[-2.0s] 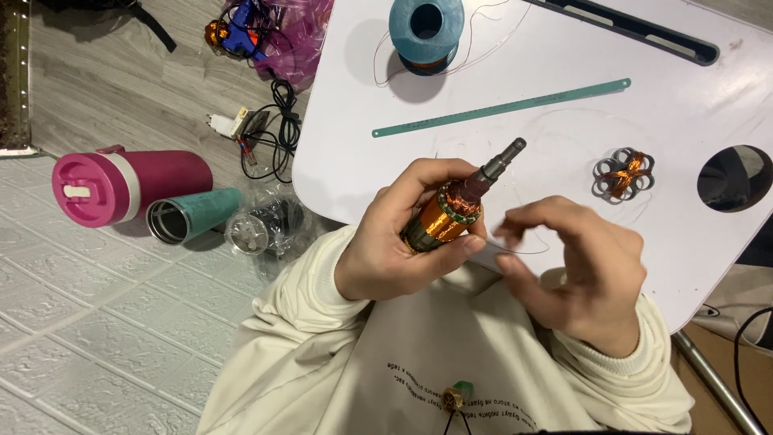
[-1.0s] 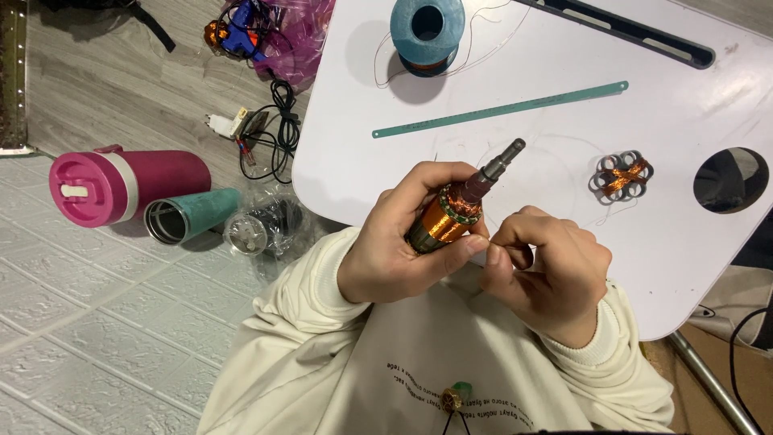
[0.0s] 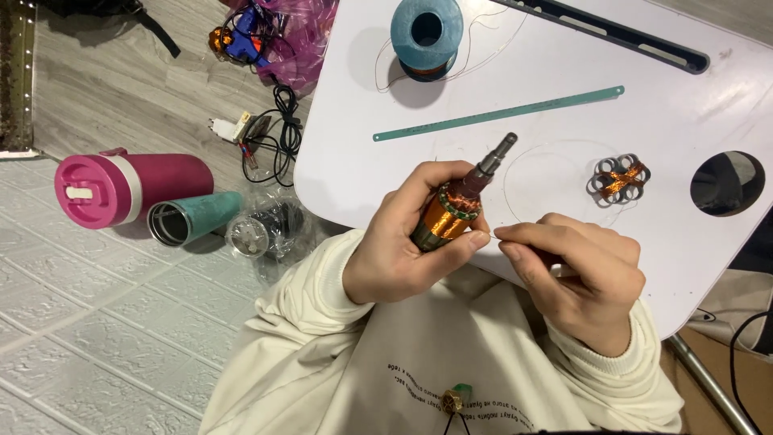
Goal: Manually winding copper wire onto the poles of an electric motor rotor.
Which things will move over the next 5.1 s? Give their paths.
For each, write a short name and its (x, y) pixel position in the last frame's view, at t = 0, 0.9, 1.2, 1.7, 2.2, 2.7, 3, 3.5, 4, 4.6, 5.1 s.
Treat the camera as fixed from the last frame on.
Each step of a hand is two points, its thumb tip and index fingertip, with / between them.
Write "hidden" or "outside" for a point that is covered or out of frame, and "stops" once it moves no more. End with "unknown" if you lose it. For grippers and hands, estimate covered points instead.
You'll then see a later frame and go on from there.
copper-wound motor rotor with steel shaft: (453, 209) (469, 202) (472, 209) (484, 211) (503, 195) (505, 186) (511, 183) (520, 181) (520, 179) (528, 177) (531, 191)
thin copper wire strand: (498, 237) (499, 224) (499, 223) (511, 221) (517, 206) (517, 201) (521, 199) (527, 202) (526, 201) (534, 198) (543, 210)
left hand: (476, 241)/(476, 172) (446, 225)/(485, 160) (446, 241)/(495, 168) (467, 248)/(509, 177) (483, 199)/(520, 152) (476, 216)/(514, 153) (482, 206)/(529, 148) (497, 205)/(535, 151) (511, 217)/(539, 153) (516, 209)/(527, 143) (496, 215)/(535, 159)
right hand: (502, 246)/(505, 238) (504, 226)/(509, 223) (504, 228)/(509, 223) (506, 225)/(513, 220) (512, 212)/(517, 203) (513, 205)/(522, 200) (516, 202)/(521, 200) (526, 203)/(535, 200) (525, 202)/(533, 204) (534, 199)/(542, 201) (540, 209)/(549, 206)

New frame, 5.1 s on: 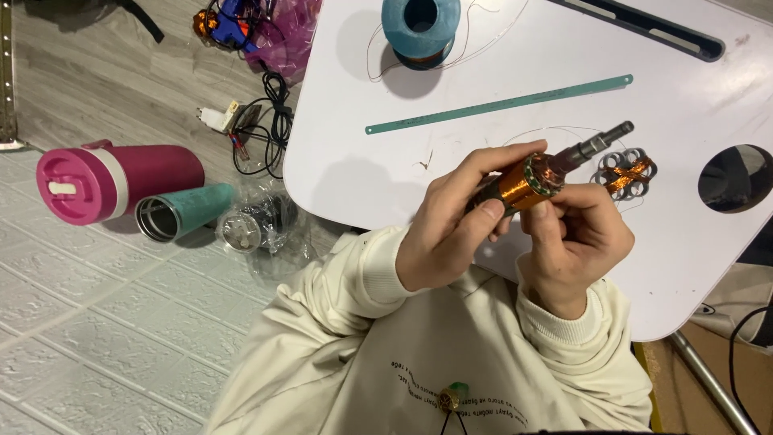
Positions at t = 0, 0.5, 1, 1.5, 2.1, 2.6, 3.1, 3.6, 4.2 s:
copper-wound motor rotor with steel shaft: (529, 184) (528, 190) (551, 172) (764, 156) outside outside outside outside outside
left hand: (493, 209)/(534, 150) (503, 220)/(534, 159) (527, 212)/(566, 137) (660, 217)/outside (749, 226)/outside (772, 286)/outside outside outside (746, 307)/outside
right hand: (539, 202)/(548, 199) (541, 207)/(545, 207) (551, 196)/(557, 199) (673, 192)/(697, 198) (748, 205)/(767, 195) (765, 244)/outside (743, 233)/outside (755, 240)/outside (751, 238)/outside

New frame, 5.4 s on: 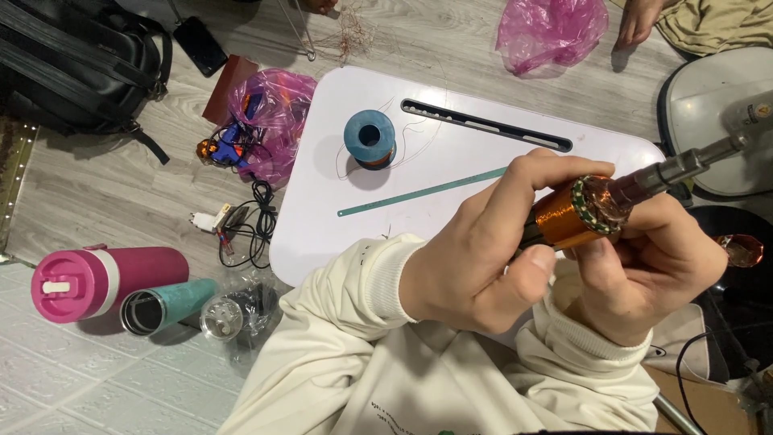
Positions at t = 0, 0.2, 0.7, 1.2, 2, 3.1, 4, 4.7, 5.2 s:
copper-wound motor rotor with steel shaft: (577, 213) (576, 216) (577, 221) (578, 220) (583, 215) (571, 179) (573, 187) (574, 185) (576, 170)
left hand: (543, 251)/(596, 166) (534, 248)/(592, 172) (539, 245)/(589, 177) (539, 242)/(593, 179) (544, 241)/(603, 180) (546, 228)/(595, 145) (552, 231)/(601, 155) (551, 227)/(594, 146) (550, 209)/(593, 138)
right hand: (592, 242)/(606, 227) (592, 243)/(607, 228) (592, 242)/(605, 221) (592, 243)/(604, 211) (582, 244)/(603, 220) (562, 220)/(573, 220) (561, 226)/(577, 225) (560, 229)/(574, 227) (558, 215)/(572, 216)

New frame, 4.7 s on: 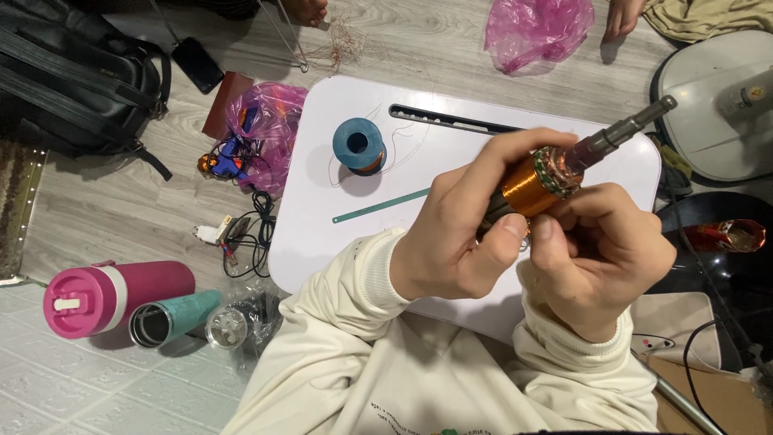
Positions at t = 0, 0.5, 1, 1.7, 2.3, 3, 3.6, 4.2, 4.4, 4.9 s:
left hand: (522, 222)/(558, 142) (523, 205)/(557, 134) (514, 209)/(559, 126) (520, 224)/(553, 143) (506, 215)/(558, 138) (511, 218)/(559, 142) (513, 222)/(561, 148) (503, 220)/(554, 146) (505, 218)/(551, 148) (525, 236)/(550, 150)
right hand: (542, 225)/(556, 222) (540, 211)/(554, 211) (537, 209)/(551, 210) (531, 212)/(547, 215) (540, 221)/(555, 219) (543, 227)/(553, 221) (549, 226)/(562, 220) (545, 220)/(559, 204) (542, 219)/(554, 203) (541, 223)/(552, 207)

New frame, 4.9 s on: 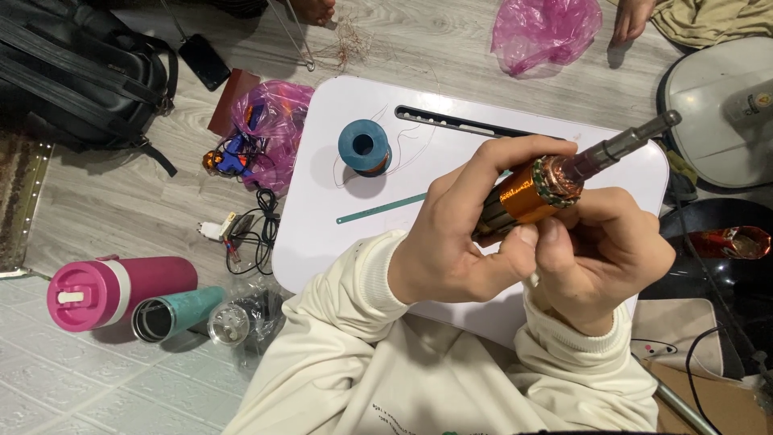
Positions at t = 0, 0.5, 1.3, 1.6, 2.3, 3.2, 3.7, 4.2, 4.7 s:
copper-wound motor rotor with steel shaft: (540, 188) (539, 187) (541, 189) (540, 197) (537, 206) (534, 197) (546, 173) (533, 175) (530, 178)
left hand: (532, 236)/(560, 150) (512, 224)/(563, 151) (506, 218)/(563, 153) (500, 216)/(555, 159) (502, 227)/(558, 169) (522, 247)/(556, 161) (525, 213)/(550, 127) (510, 212)/(545, 121) (502, 218)/(549, 140)
right hand: (548, 224)/(559, 208) (546, 225)/(559, 215) (548, 227)/(560, 219) (546, 230)/(560, 220) (554, 234)/(566, 218) (545, 233)/(560, 223) (545, 209)/(557, 191) (529, 215)/(543, 219) (527, 218)/(541, 217)

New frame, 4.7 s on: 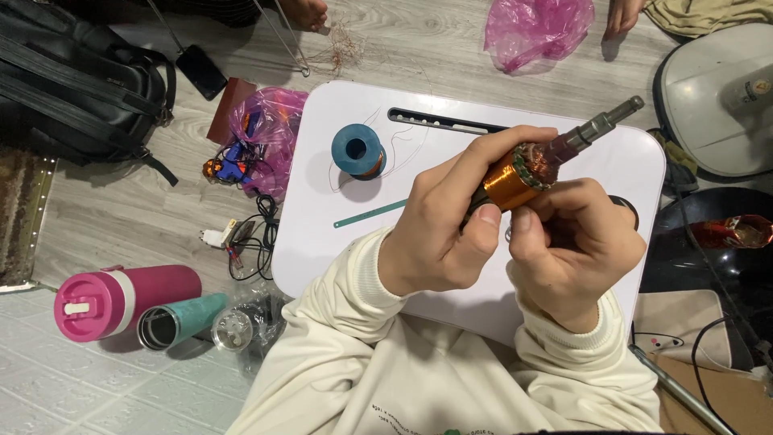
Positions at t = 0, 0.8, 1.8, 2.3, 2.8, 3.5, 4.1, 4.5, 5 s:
copper-wound motor rotor with steel shaft: (521, 175) (527, 181) (528, 186) (528, 187) (529, 188) (529, 190) (525, 191) stops
left hand: (494, 216)/(538, 137) (506, 223)/(547, 144) (508, 226)/(550, 149) (506, 225)/(549, 153) (506, 223)/(548, 156) (502, 219)/(549, 156) (495, 221)/(543, 155) stops
right hand: (521, 216)/(535, 215) (528, 221)/(543, 218) (530, 225)/(545, 220) (533, 228)/(546, 217) stops

